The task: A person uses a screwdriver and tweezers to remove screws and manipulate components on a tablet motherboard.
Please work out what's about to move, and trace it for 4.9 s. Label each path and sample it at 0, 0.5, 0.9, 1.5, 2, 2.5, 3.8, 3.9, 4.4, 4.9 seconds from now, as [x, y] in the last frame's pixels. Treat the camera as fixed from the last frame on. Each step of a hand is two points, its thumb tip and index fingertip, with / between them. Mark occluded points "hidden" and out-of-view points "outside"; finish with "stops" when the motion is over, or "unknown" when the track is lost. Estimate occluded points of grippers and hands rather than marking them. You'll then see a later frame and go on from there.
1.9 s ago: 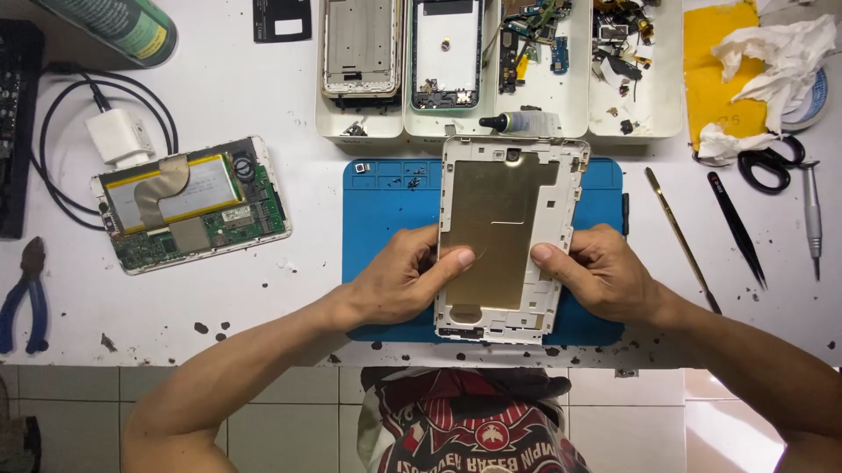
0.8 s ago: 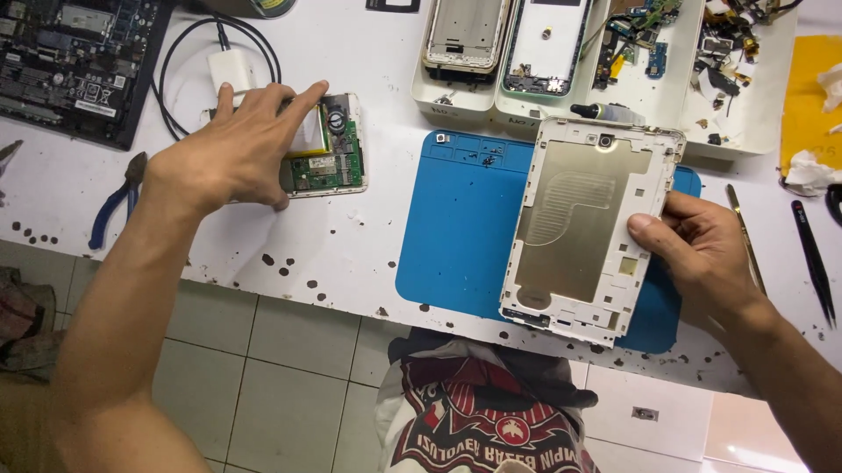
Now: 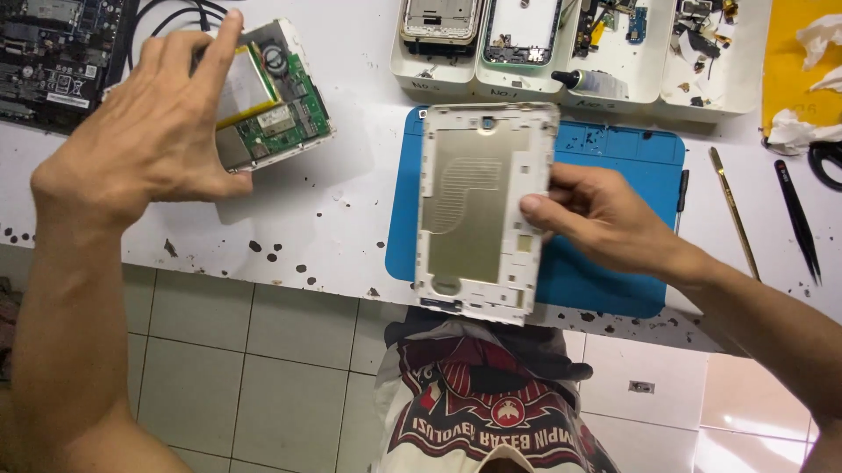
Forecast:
white tablet back cover with metal plate: [484, 213] [317, 177] [308, 191] [305, 167] stops
opened tablet with motherboard and battery: [243, 108] [260, 55] [319, 63] [528, 157] [532, 224] [529, 222] [517, 240] [518, 240] [543, 192] [525, 223]
left hand: [249, 190]/[236, 17] [265, 150]/outside [330, 158]/outside [526, 205]/[468, 28] [502, 221]/[487, 132] [490, 237]/[495, 126] [486, 184]/[501, 159] [486, 184]/[505, 153] [482, 174]/[467, 148] [449, 260]/[441, 196]
right hand: [532, 210]/[504, 186] [340, 157]/[361, 173] [360, 170]/[377, 203] [576, 161]/[564, 144] [585, 202]/[567, 190] [573, 227]/[579, 138] [573, 232]/[561, 174] [574, 230]/[561, 171] [559, 293]/[591, 148] [561, 298]/[560, 158]

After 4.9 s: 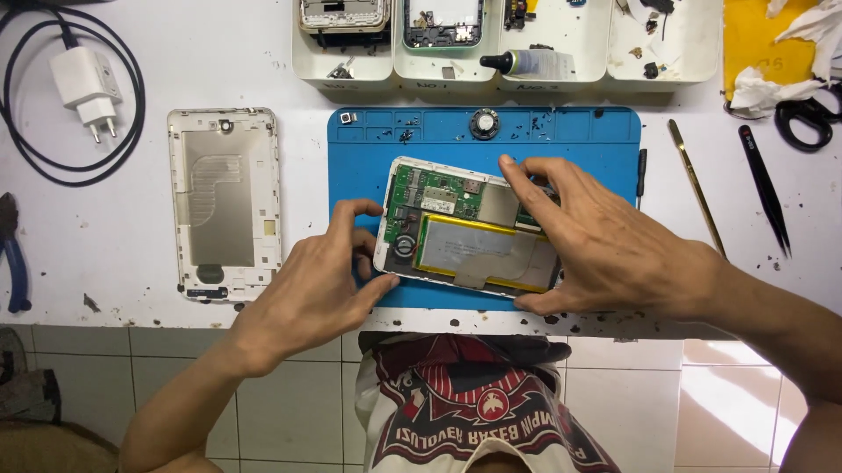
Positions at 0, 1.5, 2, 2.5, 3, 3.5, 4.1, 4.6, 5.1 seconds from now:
opened tablet with motherboard and battery: [474, 231] [485, 217] stops
small black screwdriver: [641, 180] [641, 180] [641, 180] [644, 182] [633, 134] [534, 121] [528, 124] [527, 128] [558, 124]
left hand: [395, 284]/[378, 213] [397, 271]/[407, 165] [395, 258]/[405, 154] [337, 174]/[372, 156] [437, 180]/[449, 141] [466, 189]/[488, 128] [464, 185]/[488, 127] [449, 181]/[488, 126] [443, 184]/[489, 127]
right hand: [521, 307]/[502, 159] [581, 289]/[571, 139] [623, 264]/[624, 119] [640, 185]/[658, 147] [638, 146]/[642, 119] [551, 145]/[551, 121] [542, 147]/[538, 127] [539, 154]/[539, 132] [570, 138]/[565, 121]

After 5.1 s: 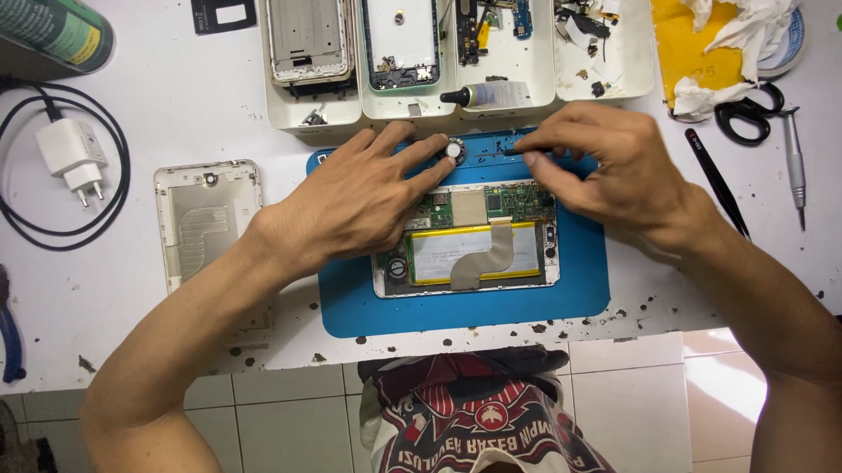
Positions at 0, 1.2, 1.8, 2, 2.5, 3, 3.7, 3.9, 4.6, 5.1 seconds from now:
white tablet back cover with metal plate: [210, 239] [210, 239] [195, 236] [200, 233] [183, 237] [170, 229] stops
small black screwdriver: [514, 150] [557, 144] [546, 159] [547, 162] [553, 164] [524, 161] [367, 168] [368, 170] [368, 173] [364, 185]
left hand: [418, 213]/[454, 156] [288, 310]/[274, 217] [301, 291]/[302, 213] [292, 292]/[255, 189] [238, 233]/[129, 173] [368, 302]/[365, 226] [383, 280]/[369, 234] [383, 279]/[369, 235] [382, 272]/[367, 236] [382, 268]/[363, 238]
right hand: [528, 160]/[521, 145] [546, 167]/[535, 132] [547, 153]/[538, 130] [545, 154]/[538, 138] [556, 151]/[551, 133] [534, 143]/[517, 137] [349, 177]/[354, 178] [353, 180]/[358, 178] [353, 180]/[357, 178] [349, 199]/[335, 173]

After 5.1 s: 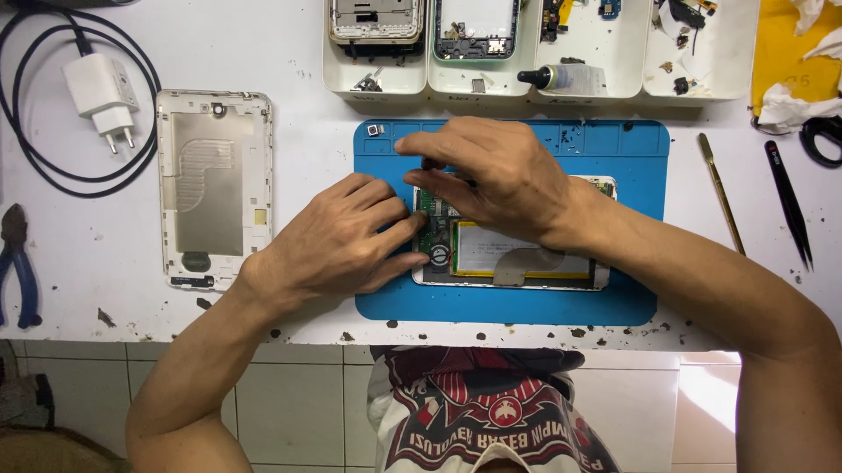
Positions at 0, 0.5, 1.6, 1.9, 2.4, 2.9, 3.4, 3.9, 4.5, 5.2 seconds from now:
small black screwdriver: [430, 166] [420, 180] [419, 185] [420, 185] [423, 176] [427, 176] [425, 180] stops
left hand: [429, 254]/[413, 221] [428, 253]/[412, 220] [420, 226]/[407, 216] [419, 225]/[407, 216] [415, 223]/[404, 218] [417, 224]/[407, 217] [417, 221]/[404, 218] [416, 222]/[403, 219] [411, 211]/[391, 215] [395, 179]/[386, 175]
right hand: [410, 179]/[403, 148] [412, 178]/[394, 156] [415, 180]/[409, 167] [414, 183]/[408, 170] [419, 179]/[408, 162] [421, 179]/[416, 171] stops

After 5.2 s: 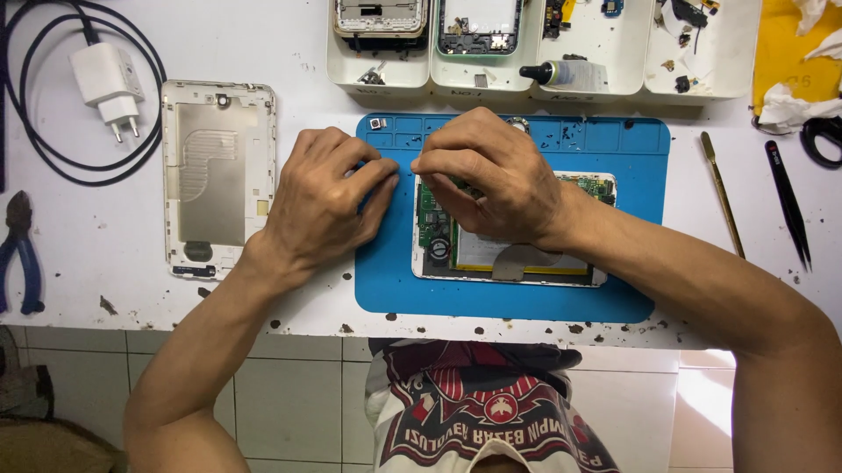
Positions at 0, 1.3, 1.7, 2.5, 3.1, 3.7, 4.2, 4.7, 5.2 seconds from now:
small black screwdriver: [422, 176] [433, 174] hidden hidden [428, 163] [425, 163] [425, 166] [426, 163] [429, 152]
black tweezers: [788, 204] [788, 204] [788, 204] outside [334, 157] [357, 178] [356, 169] [352, 149] [326, 179]
left hand: [397, 172]/[388, 168] [486, 243]/[496, 240] [782, 218]/[770, 227] outside [328, 170]/[326, 149] [344, 182]/[344, 165] [342, 172]/[341, 159] [342, 155]/[335, 146] [316, 190]/[310, 175]
right hand: [421, 170]/[417, 163] [428, 177]/[426, 166] [423, 193]/[416, 179] [488, 225]/[502, 174] [429, 166]/[424, 153] [431, 163]/[421, 153] [432, 165]/[422, 156] [424, 165]/[421, 156] [427, 151]/[428, 131]

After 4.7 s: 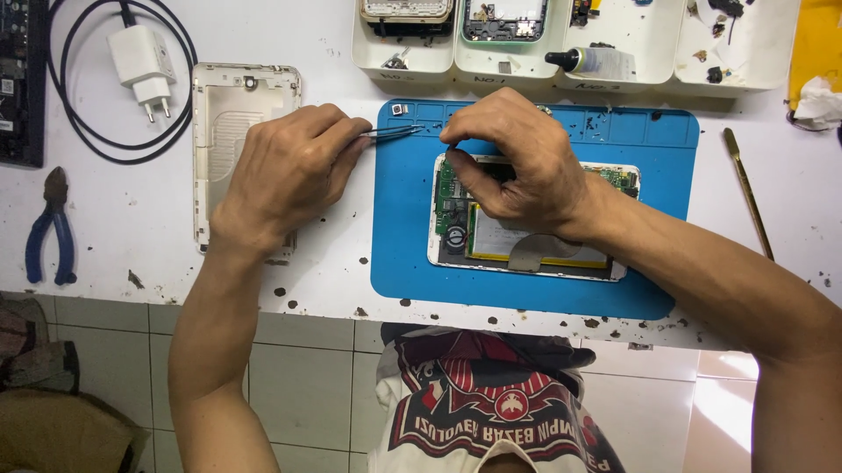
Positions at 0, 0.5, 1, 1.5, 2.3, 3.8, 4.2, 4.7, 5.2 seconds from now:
black tweezers: [376, 134] [353, 163] [394, 217] [403, 211] [387, 147] [407, 160] stops
left hand: [367, 138]/[360, 129] [341, 171]/[336, 156] [392, 223]/[383, 209] [401, 215]/[390, 201] [375, 159]/[382, 135] [389, 164]/[397, 145] stops
right hand: [449, 149]/[447, 138] [452, 135]/[455, 113] [454, 139]/[456, 127] [456, 143]/[455, 131] [460, 136]/[460, 118] [461, 136]/[455, 125] [456, 139]/[454, 127] [458, 137]/[455, 124] [454, 143]/[455, 128]

